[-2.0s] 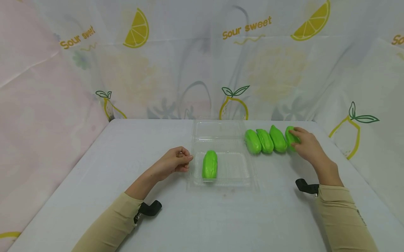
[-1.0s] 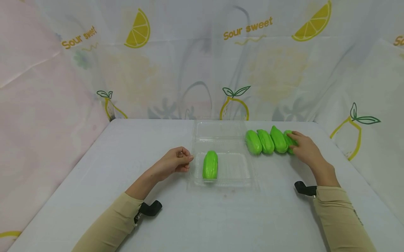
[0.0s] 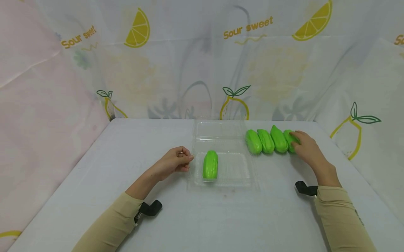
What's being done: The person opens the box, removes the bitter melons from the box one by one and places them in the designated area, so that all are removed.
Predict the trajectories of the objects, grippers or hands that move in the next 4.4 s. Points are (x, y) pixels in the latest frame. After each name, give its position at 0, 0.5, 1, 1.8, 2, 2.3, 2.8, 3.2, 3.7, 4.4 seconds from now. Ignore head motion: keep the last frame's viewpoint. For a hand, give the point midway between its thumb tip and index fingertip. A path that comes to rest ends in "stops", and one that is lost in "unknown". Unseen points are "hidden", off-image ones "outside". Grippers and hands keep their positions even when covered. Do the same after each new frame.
right hand: (289, 137) (288, 134) (285, 131) (273, 128) (269, 130) (259, 134) (233, 147) (221, 155) (208, 163) (208, 167)

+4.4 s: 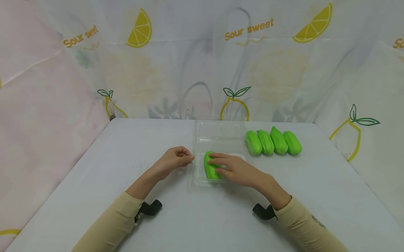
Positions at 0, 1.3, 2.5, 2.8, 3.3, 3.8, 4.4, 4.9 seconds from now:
green bitter melon: (212, 166) (215, 165) (231, 147) (238, 142) (247, 138) (267, 130) (282, 126) (291, 126)
right hand: (208, 167) (211, 169) (228, 153) (234, 148) (244, 142) (263, 133) (278, 129) (287, 128)

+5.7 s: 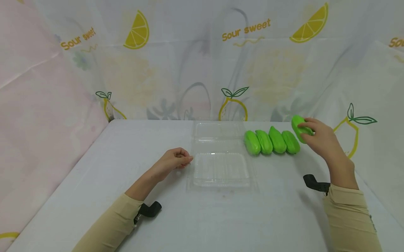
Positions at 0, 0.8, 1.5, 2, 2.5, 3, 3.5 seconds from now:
green bitter melon: (302, 130) (305, 136) (304, 140) stops
right hand: (298, 129) (302, 136) (301, 140) (301, 139) stops

